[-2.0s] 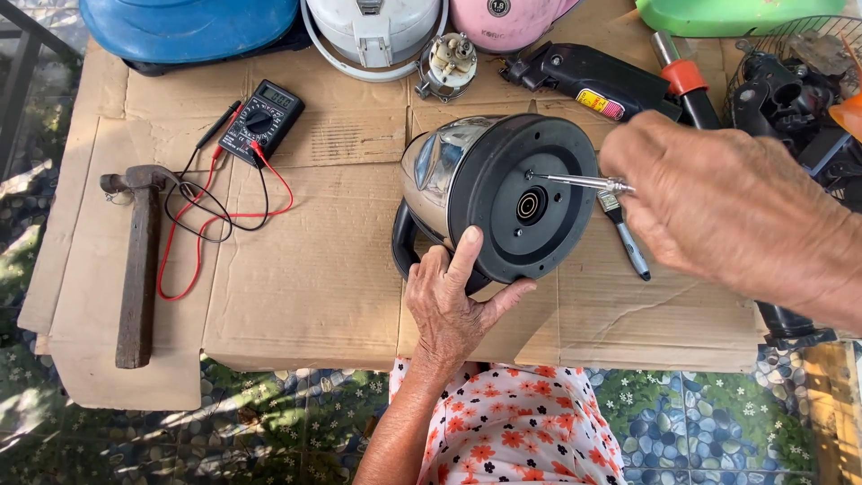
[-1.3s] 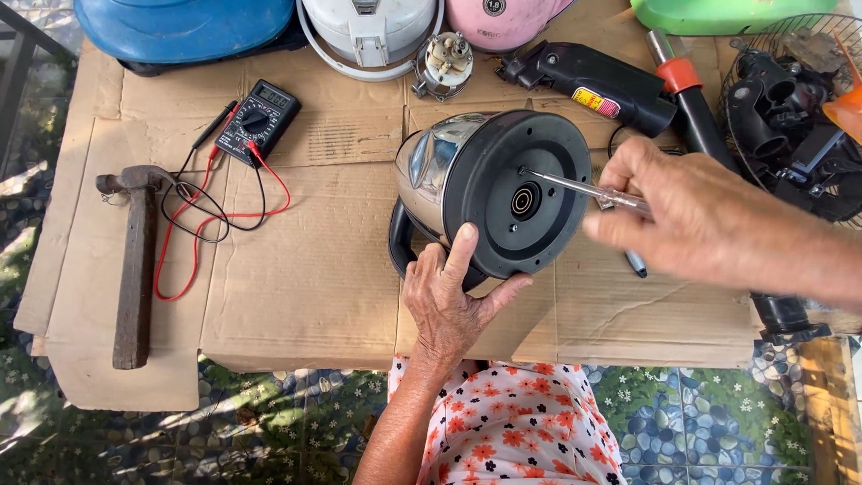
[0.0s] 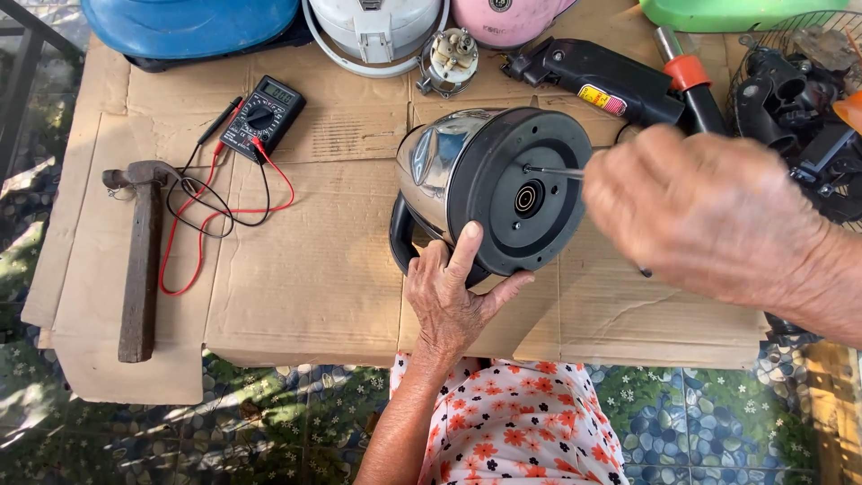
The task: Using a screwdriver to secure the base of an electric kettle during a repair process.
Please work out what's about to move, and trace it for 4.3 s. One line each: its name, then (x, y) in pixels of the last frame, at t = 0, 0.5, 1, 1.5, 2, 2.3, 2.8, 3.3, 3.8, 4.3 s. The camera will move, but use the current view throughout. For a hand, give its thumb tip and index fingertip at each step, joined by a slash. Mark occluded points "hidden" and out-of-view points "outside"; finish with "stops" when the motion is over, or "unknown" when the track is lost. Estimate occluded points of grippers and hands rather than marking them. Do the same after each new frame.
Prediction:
steel electric kettle with black base: (493, 194) (492, 187) (491, 190) (486, 188) (482, 182) (482, 187) (482, 186) (476, 182) stops
clear-handled screwdriver: (572, 174) (594, 175) (596, 165) (560, 162) (591, 173) (571, 161) (578, 176) (570, 170) (562, 161) (559, 158)
small metal screw: (525, 168) (525, 162) (524, 165) (522, 161) (513, 156) (517, 160) (514, 162) (508, 155) (505, 157) (500, 154)
small metal screw: (516, 225) (515, 220) (515, 221) (509, 219) (503, 214) (505, 219) (502, 218) (497, 214) stops
small metal screw: (555, 190) (553, 184) (551, 185) (547, 185) (541, 178) (543, 183) (542, 183) (535, 177) stops
left hand: (528, 271)/(472, 226) (527, 267)/(467, 223) (527, 268)/(471, 226) (522, 266)/(464, 222) (518, 259)/(456, 219) (518, 264)/(459, 222) (515, 263)/(456, 223) (511, 261)/(447, 218) stops
right hand: (611, 161)/(635, 176) (630, 198)/(622, 164) (612, 147)/(609, 168) (587, 162)/(598, 155) (595, 218)/(604, 167) (603, 140)/(599, 147) (633, 182)/(610, 171) (570, 186)/(600, 157) (588, 132)/(620, 179) (561, 167)/(620, 171)

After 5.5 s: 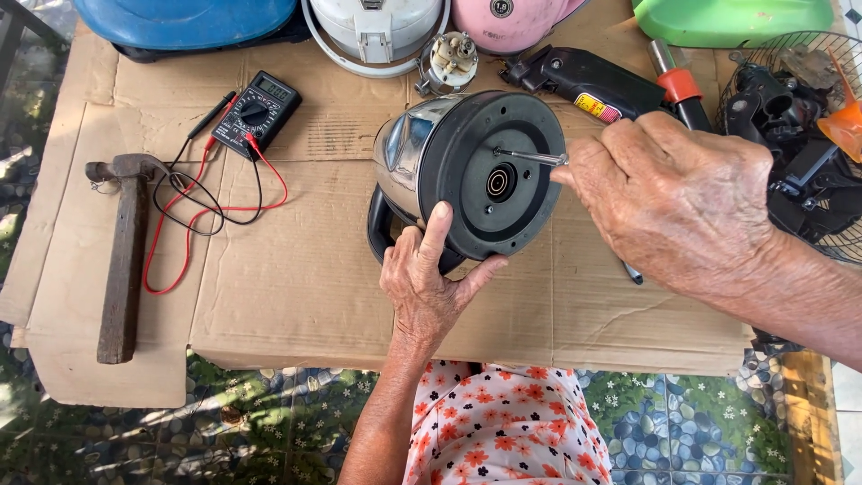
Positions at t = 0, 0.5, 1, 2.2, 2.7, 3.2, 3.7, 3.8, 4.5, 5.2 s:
steel electric kettle with black base: (469, 178) (467, 177) (467, 174) (463, 172) (461, 170) (461, 165) (460, 161) (461, 160) (459, 156) (458, 153)
clear-handled screwdriver: (554, 159) (552, 143) (556, 148) (564, 145) (555, 127) (556, 133) (555, 129) (551, 127) (541, 110) (563, 130)
small metal screw: (497, 150) (493, 150) (492, 148) (491, 146) (488, 143) (482, 137) (480, 130) (480, 128) (479, 123) (478, 120)
small metal screw: (489, 209) (486, 209) (484, 207) (482, 204) (481, 202) (475, 197) (473, 193) (472, 192) (472, 187) (471, 182)
small metal screw: (527, 174) (525, 174) (523, 173) (521, 172) (518, 168) (516, 163) (514, 158) (514, 158) stops
left hand: (503, 257)/(440, 209) (498, 257)/(436, 209) (497, 256)/(434, 205) (496, 254)/(433, 202) (496, 251)/(430, 199) (491, 247)/(423, 192) (489, 245)/(417, 188) (489, 245)/(418, 186) (488, 239)/(414, 181) (488, 236)/(413, 175)
right hand: (544, 155)/(605, 168) (555, 125)/(616, 134) (586, 142)/(610, 141) (576, 168)/(602, 107) (564, 149)/(591, 91) (562, 165)/(602, 102) (615, 133)/(600, 98) (572, 139)/(604, 113) (543, 108)/(604, 103) (575, 133)/(601, 125)

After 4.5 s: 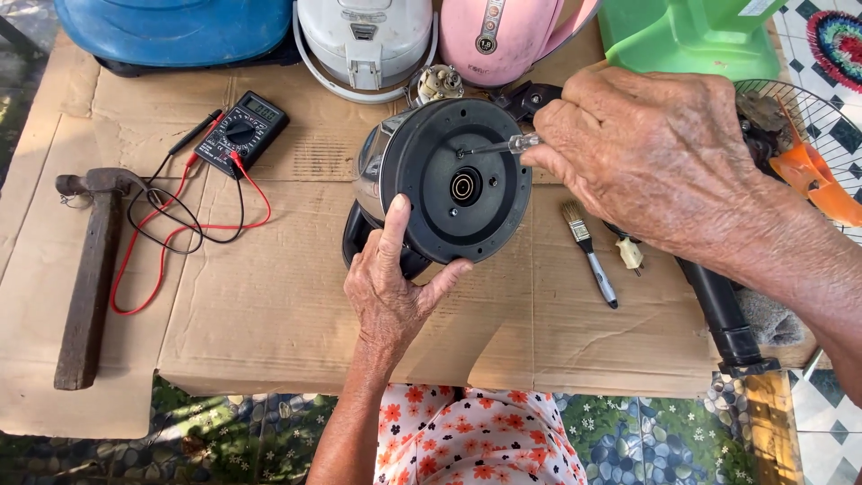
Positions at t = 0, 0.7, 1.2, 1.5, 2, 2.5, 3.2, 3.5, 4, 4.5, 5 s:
steel electric kettle with black base: (442, 182) (441, 179) (442, 183) (443, 183) (436, 180) (433, 181) (434, 180) (434, 180) (432, 180) (433, 179) (435, 164)
clear-handled screwdriver: (520, 143) (540, 162) (526, 154) (534, 142) (482, 140) (499, 134) (492, 142) (504, 132) (508, 142) (514, 131) (558, 236)
small metal screw: (454, 212) (453, 207) (456, 212) (461, 211) (467, 207) (470, 207) (474, 206) (471, 205) (470, 208) (470, 204) (440, 192)
small metal screw: (493, 182) (493, 179) (496, 183) (498, 183) hidden hidden hidden hidden hidden hidden (484, 164)
left hand: (468, 262)/(399, 204) (469, 259)/(397, 199) (470, 263)/(403, 202) (476, 262)/(410, 204) (479, 260)/(421, 192) (482, 260)/(428, 191) (484, 258)/(437, 190) (481, 257)/(432, 189) (480, 258)/(432, 192) (481, 257)/(427, 188) (460, 247)/(377, 169)
right hand: (522, 142)/(577, 139) (550, 164)/(574, 159) (620, 136)/(569, 146) (550, 141)/(553, 140) (473, 146)/(491, 145) (480, 144)/(491, 146) (491, 149)/(499, 151) (497, 151)/(503, 142) (491, 152)/(499, 152) (501, 150)/(504, 140) (570, 250)/(573, 241)

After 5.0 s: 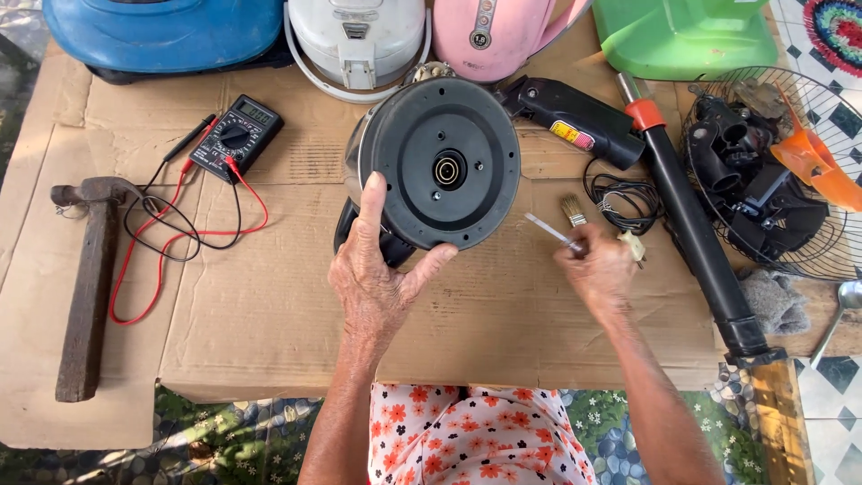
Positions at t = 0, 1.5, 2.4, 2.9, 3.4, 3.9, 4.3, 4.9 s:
steel electric kettle with black base: (430, 167) (433, 183) (434, 187) stops
clear-handled screwdriver: (558, 234) (518, 229) (521, 216) (511, 220) (514, 218) (526, 215) (524, 223) (508, 219)
small metal screw: (436, 195) (450, 212) (451, 215) (448, 214) (451, 215) (455, 215) stops
small metal screw: (480, 166) (487, 182) (489, 186) (487, 184) (489, 185) stops
left hand: (459, 250)/(371, 175) (463, 265)/(398, 197) (464, 269)/(399, 206) (463, 266)/(397, 206) (466, 265)/(399, 207) stops
right hand: (570, 248)/(573, 239) (544, 241)/(533, 227) (521, 220)/(539, 221) (509, 248)/(548, 211) (498, 240)/(533, 178) (530, 228)/(545, 205) (525, 236)/(543, 215) (513, 228)/(552, 225)

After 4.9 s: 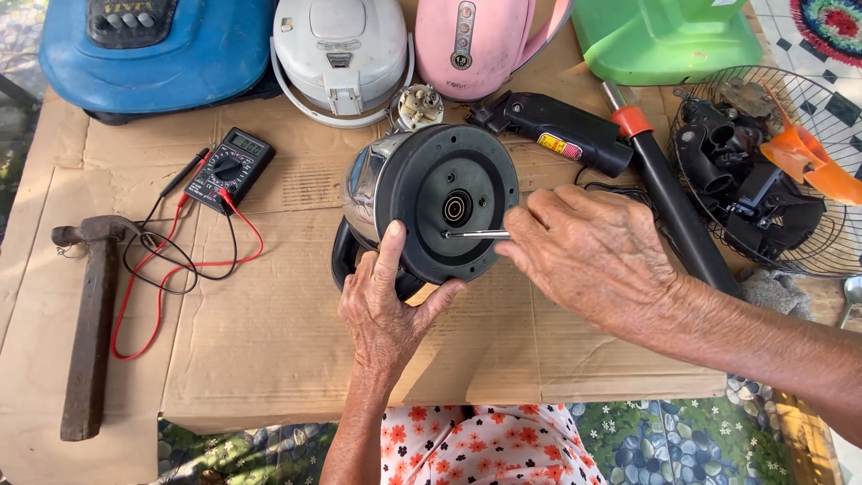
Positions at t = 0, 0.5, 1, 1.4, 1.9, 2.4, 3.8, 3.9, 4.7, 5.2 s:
clear-handled screwdriver: (496, 234) (477, 233) (467, 229) (475, 227) (486, 207) (462, 229) (604, 220) (584, 233) (544, 241) (546, 236)
left hand: (459, 282)/(394, 228) (457, 281)/(387, 228) (459, 280)/(389, 225) (459, 279)/(390, 224) (461, 278)/(393, 224) (466, 273)/(403, 214) (456, 293)/(394, 239) stops
right hand: (501, 243)/(539, 238) (550, 222)/(522, 234) (543, 212)/(521, 236) (526, 207)/(526, 231) (537, 172)/(523, 196) (458, 227)/(453, 217) (614, 253)/(608, 218) (600, 261)/(586, 220) (561, 259)/(558, 236) (558, 250)/(557, 230)

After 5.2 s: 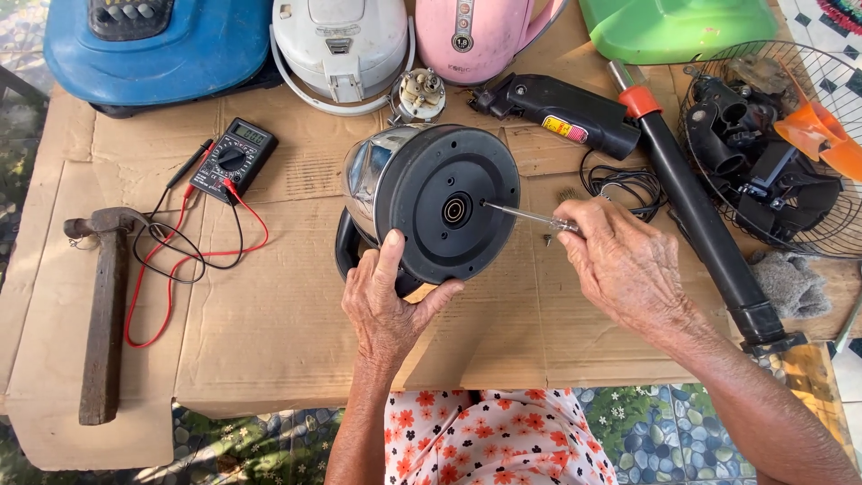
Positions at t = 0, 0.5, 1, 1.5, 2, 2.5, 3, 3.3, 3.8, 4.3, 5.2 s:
clear-handled screwdriver: (550, 221) (491, 214) (563, 190) (562, 247) (598, 221) (578, 238) hidden hidden hidden (583, 236) (583, 236)
small metal screw: (483, 203) (484, 198) (511, 215) (531, 227) (547, 236) (547, 236) (556, 230) (562, 226) (573, 219) (537, 213) hidden
right hand: (561, 235)/(560, 215) (489, 203)/(489, 191) (546, 189)/(554, 184) (563, 251)/(567, 244) (610, 244)/(614, 236) (583, 255)/(593, 245) (548, 237)/(556, 232) (544, 237)/(550, 231) (573, 220)/(571, 216) (533, 218)/(540, 199) (449, 229)/(443, 227)

